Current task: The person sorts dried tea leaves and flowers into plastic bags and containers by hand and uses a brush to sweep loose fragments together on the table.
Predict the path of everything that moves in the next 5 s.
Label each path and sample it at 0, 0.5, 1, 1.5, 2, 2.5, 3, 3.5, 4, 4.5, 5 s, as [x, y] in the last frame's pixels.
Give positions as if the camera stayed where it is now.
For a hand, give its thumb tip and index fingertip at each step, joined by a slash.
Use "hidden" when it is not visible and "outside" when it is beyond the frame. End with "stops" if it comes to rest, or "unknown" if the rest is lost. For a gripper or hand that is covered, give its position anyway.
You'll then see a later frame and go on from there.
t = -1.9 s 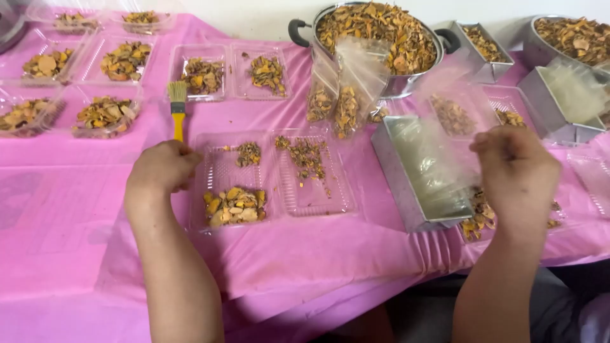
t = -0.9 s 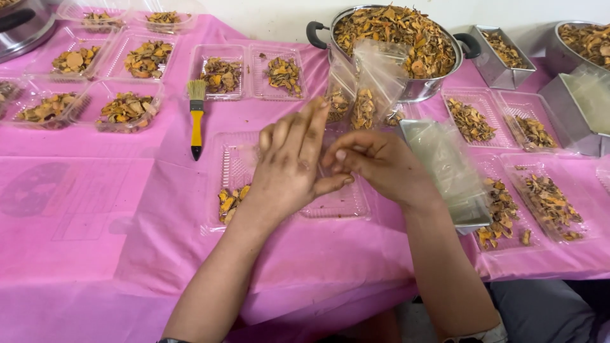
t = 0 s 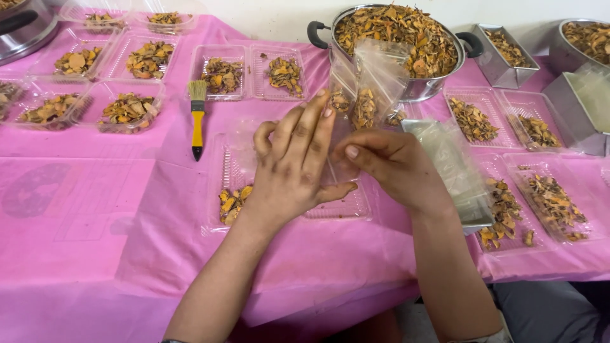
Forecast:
clear zip bag: [329, 160] [336, 163] [357, 162] [370, 124] [350, 157] [197, 173] [204, 191] [193, 206] [219, 194] [226, 201] [183, 215]
bunch of dried orange slices: [234, 203] [234, 203] [234, 203] [234, 203] [234, 203] [234, 203] [258, 219] [277, 195] [273, 190] [262, 183] [227, 200]
left hand: [361, 183]/[329, 113] [365, 197]/[341, 127] [350, 173]/[352, 125] [319, 170]/[304, 90] [357, 197]/[351, 121] [243, 171]/[227, 164] [250, 211]/[222, 149] [256, 237]/[236, 171] [274, 222]/[239, 153] [276, 218]/[240, 154] [200, 206]/[202, 144]
right hand: [347, 150]/[335, 153] [357, 151]/[359, 148] [353, 170]/[352, 149] [416, 136]/[416, 120] [347, 162]/[341, 137] [283, 212]/[276, 197] [277, 227]/[267, 204] [283, 190]/[269, 180] [281, 186]/[258, 171] [281, 175]/[245, 149] [272, 220]/[244, 200]

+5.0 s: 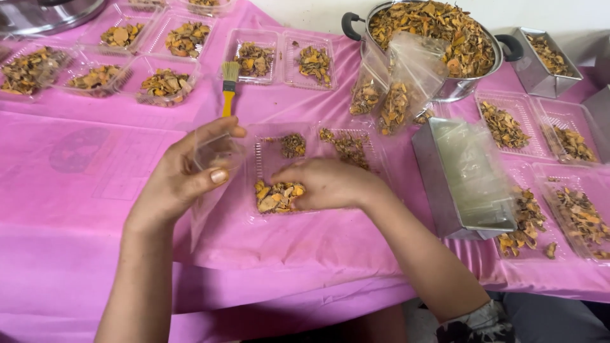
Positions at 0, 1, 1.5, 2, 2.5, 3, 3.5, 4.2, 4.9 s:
clear zip bag: [212, 186] [237, 185] [244, 181] [204, 191] [211, 199] [230, 196] [252, 185] [217, 213] [229, 206]
bunch of dried orange slices: [261, 169] [201, 193] [208, 195] [208, 205] [161, 207] [184, 207] [233, 221] [190, 253] [182, 218]
left hand: [229, 179]/[235, 122] [299, 201]/[273, 146] [298, 195]/[271, 138] [181, 166]/[226, 113] [271, 230]/[253, 165] [289, 222]/[267, 162] [291, 194]/[271, 136] [265, 223]/[255, 160] [288, 218]/[262, 163]
right hand: [291, 203]/[266, 181] [299, 164]/[284, 136] [304, 166]/[284, 153] [312, 197]/[288, 184] [307, 196]/[305, 200] [296, 172]/[286, 170] [304, 144]/[287, 124] [284, 215]/[257, 201] [297, 180]/[286, 159]

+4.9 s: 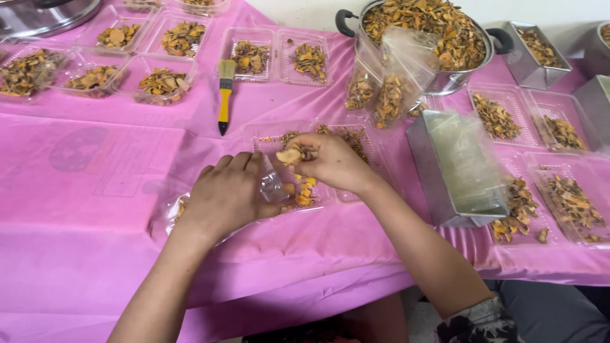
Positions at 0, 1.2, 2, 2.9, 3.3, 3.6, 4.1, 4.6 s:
clear zip bag: [227, 198] [224, 215] [222, 204] [230, 202] [220, 206] [234, 245] stops
bunch of dried orange slices: [181, 208] [207, 243] [180, 218] [226, 224] [222, 217] [237, 259] stops
left hand: [285, 209]/[258, 156] [274, 207]/[262, 160] [283, 210]/[255, 158] [280, 184]/[243, 129] [194, 178]/[211, 121] [196, 214]/[246, 177] [177, 207]/[239, 174] [177, 206]/[239, 173]
right hand: [293, 171]/[281, 151] [306, 202]/[310, 190] [308, 196]/[297, 194] [298, 136]/[274, 124] [266, 215]/[259, 176] [259, 191]/[262, 191] [317, 182]/[296, 163] [291, 191]/[278, 187]

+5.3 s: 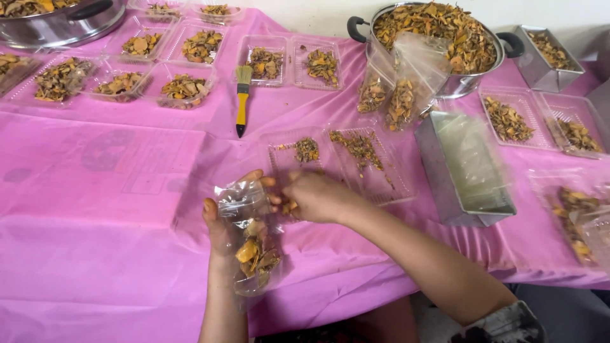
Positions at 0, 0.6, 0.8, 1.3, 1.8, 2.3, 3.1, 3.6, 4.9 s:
clear zip bag: [249, 238] [279, 184] [283, 185] [248, 267] [252, 246] [251, 247] [248, 243] [252, 216] [262, 176]
bunch of dried orange slices: [254, 254] [251, 263] [249, 266] [245, 275] [252, 256] [252, 259] [247, 257] [252, 232] hidden
left hand: [202, 204]/[260, 176] [305, 203]/[277, 139] [311, 200]/[275, 137] [239, 243]/[275, 194] [237, 196]/[270, 176] [240, 197]/[277, 185] [233, 195]/[272, 178] [234, 150]/[242, 144] [284, 193]/[261, 130]
right hand: [295, 220]/[290, 208] [306, 154]/[303, 126] [292, 177]/[281, 143] [329, 177]/[322, 172] [314, 175]/[310, 174] [311, 209]/[291, 191] [292, 226]/[287, 206] [280, 206]/[278, 187] [277, 143]/[276, 135]

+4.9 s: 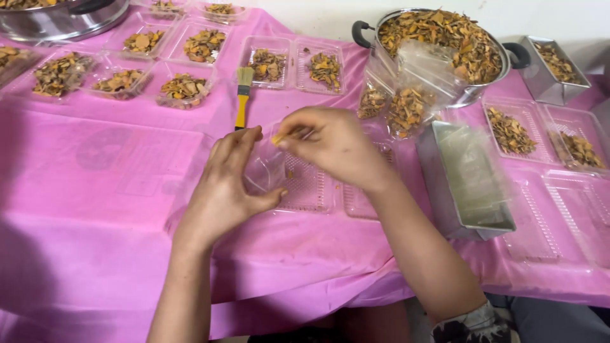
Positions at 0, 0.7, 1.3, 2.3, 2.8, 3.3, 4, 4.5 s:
clear zip bag: [259, 176] [224, 246] [227, 250] [226, 251] [226, 253] [225, 253] [211, 208] [220, 212]
bunch of dried orange slices: hidden [221, 259] [226, 263] [225, 264] [226, 266] [225, 267] [220, 248] [215, 233]
left hand: [281, 195]/[260, 131] [203, 201]/[254, 178] [192, 203]/[254, 181] [186, 209]/[249, 183] [190, 211]/[252, 183] [189, 211]/[252, 183] [253, 211]/[230, 144] [257, 204]/[242, 142]
right hand: [275, 144]/[274, 136] [290, 182]/[291, 181] [279, 179]/[279, 170] [284, 180]/[293, 176] [275, 173]/[284, 172] [298, 179]/[292, 174] [282, 179]/[289, 176] [292, 153]/[274, 147]

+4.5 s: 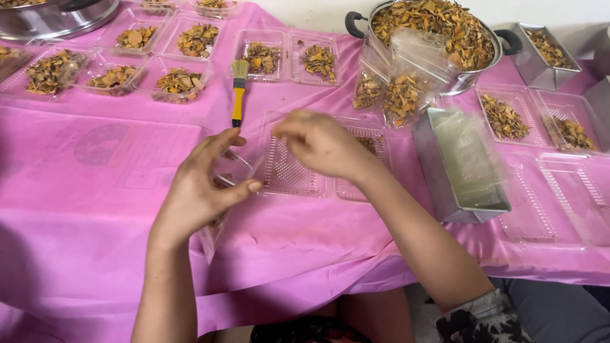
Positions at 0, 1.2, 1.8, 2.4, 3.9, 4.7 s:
clear zip bag: [221, 200] [208, 210] [215, 201] [300, 147] [331, 145] [426, 118]
bunch of dried orange slices: [217, 221] [205, 227] [212, 210] hidden [330, 154] [419, 129]
left hand: [257, 192]/[240, 131] [222, 199]/[210, 138] [241, 193]/[224, 135] [324, 145]/[280, 62] [340, 112]/[337, 114] [272, 147]/[253, 127]
right hand: [290, 142]/[272, 136] [272, 191]/[267, 185] [288, 136]/[287, 137] [309, 139]/[309, 125] [336, 109]/[339, 114] [456, 91]/[458, 83]

